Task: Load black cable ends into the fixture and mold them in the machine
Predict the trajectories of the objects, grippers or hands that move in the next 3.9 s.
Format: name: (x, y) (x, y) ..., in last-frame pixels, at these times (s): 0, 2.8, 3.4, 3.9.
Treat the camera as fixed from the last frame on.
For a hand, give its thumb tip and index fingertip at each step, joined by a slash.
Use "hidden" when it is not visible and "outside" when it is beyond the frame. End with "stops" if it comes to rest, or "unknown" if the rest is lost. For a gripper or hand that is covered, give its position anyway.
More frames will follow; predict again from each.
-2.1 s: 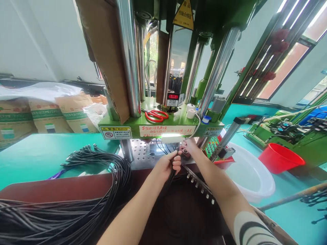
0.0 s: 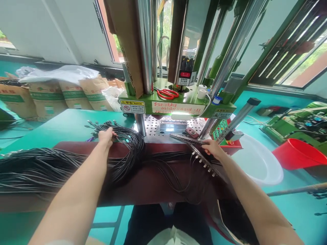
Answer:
metal fixture bar: (205, 161) (179, 124) hidden hidden
bunch of black cables: (181, 184) (178, 137) stops

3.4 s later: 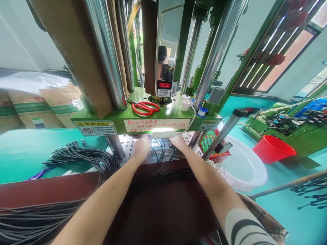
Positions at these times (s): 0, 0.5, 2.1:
left hand: (148, 139)/(149, 137) (153, 140)/(153, 139) (160, 143)/(158, 139)
right hand: (170, 136)/(169, 137) (166, 137)/(164, 136) (160, 143)/(160, 139)

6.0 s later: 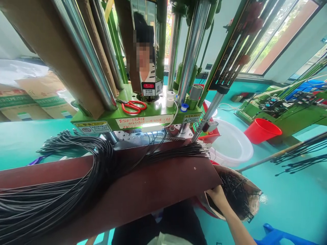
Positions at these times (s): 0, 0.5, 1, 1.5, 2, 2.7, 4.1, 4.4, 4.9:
bunch of black cables: hidden hidden hidden hidden (180, 146) (174, 202) (169, 186) (167, 192) (170, 195)
right hand: (204, 185)/(203, 177) (204, 184)/(204, 176) (209, 188)/(204, 179) (214, 194)/(208, 182) (218, 201)/(211, 197) (178, 189)/(167, 186) (173, 148)/(169, 148) (180, 143)/(176, 140) (190, 159)/(184, 161)

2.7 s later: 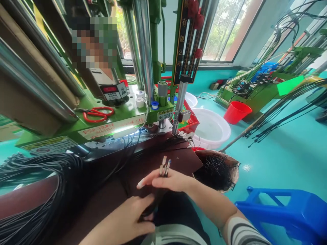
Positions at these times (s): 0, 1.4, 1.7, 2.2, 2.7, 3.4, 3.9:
bunch of black cables: (157, 194) (151, 181) (150, 187) (153, 189) (155, 190) stops
left hand: (156, 216)/(154, 212) (158, 156)/(159, 161) (157, 156)/(157, 160) (165, 158)/(163, 164) (168, 159)/(165, 165) (164, 157)/(160, 163) (166, 158)/(161, 164)
right hand: (154, 181)/(144, 182) (152, 144)/(149, 145) (161, 137)/(157, 135) (170, 150)/(166, 154) (171, 153)/(166, 152) (171, 154)/(166, 149) (168, 158)/(164, 151)

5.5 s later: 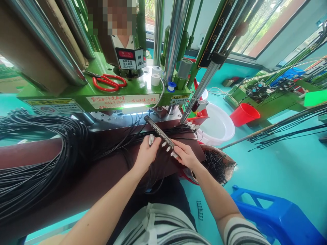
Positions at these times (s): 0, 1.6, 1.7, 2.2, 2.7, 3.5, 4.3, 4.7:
metal fixture bar: (161, 135) (158, 138) (157, 138) (161, 138) (160, 140) (159, 141) (172, 129) (177, 127)
bunch of black cables: (155, 171) (151, 172) (150, 172) (153, 173) (152, 173) (150, 173) (155, 160) (160, 155)
left hand: (159, 139)/(155, 144) (156, 139)/(151, 149) (155, 140)/(150, 150) (148, 147)/(145, 147) unknown
right hand: (173, 146)/(169, 139) (174, 148)/(167, 142) (173, 149)/(167, 143) (175, 148)/(169, 142) (174, 149)/(168, 143) (174, 151)/(167, 144) (184, 135)/(182, 131) (190, 133)/(187, 129)

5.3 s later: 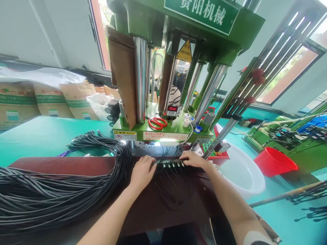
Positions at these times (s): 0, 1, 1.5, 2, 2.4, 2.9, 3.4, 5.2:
metal fixture bar: (170, 161) (179, 158) stops
bunch of black cables: (168, 152) (168, 152) (168, 152) (168, 152) (168, 152) (169, 143) (170, 146) (174, 149)
left hand: (155, 164)/(155, 163) (166, 150)/(160, 156) (166, 150)/(160, 156) (166, 151)/(159, 156) (166, 151)/(160, 156) (165, 151)/(160, 156) (165, 151)/(160, 156) (174, 144)/(179, 146)
right hand: (185, 162)/(179, 161) (185, 156)/(182, 157) (185, 156)/(182, 157) (185, 156)/(182, 158) (186, 155)/(182, 155) (165, 127)/(166, 124) (168, 131)/(167, 133) unknown

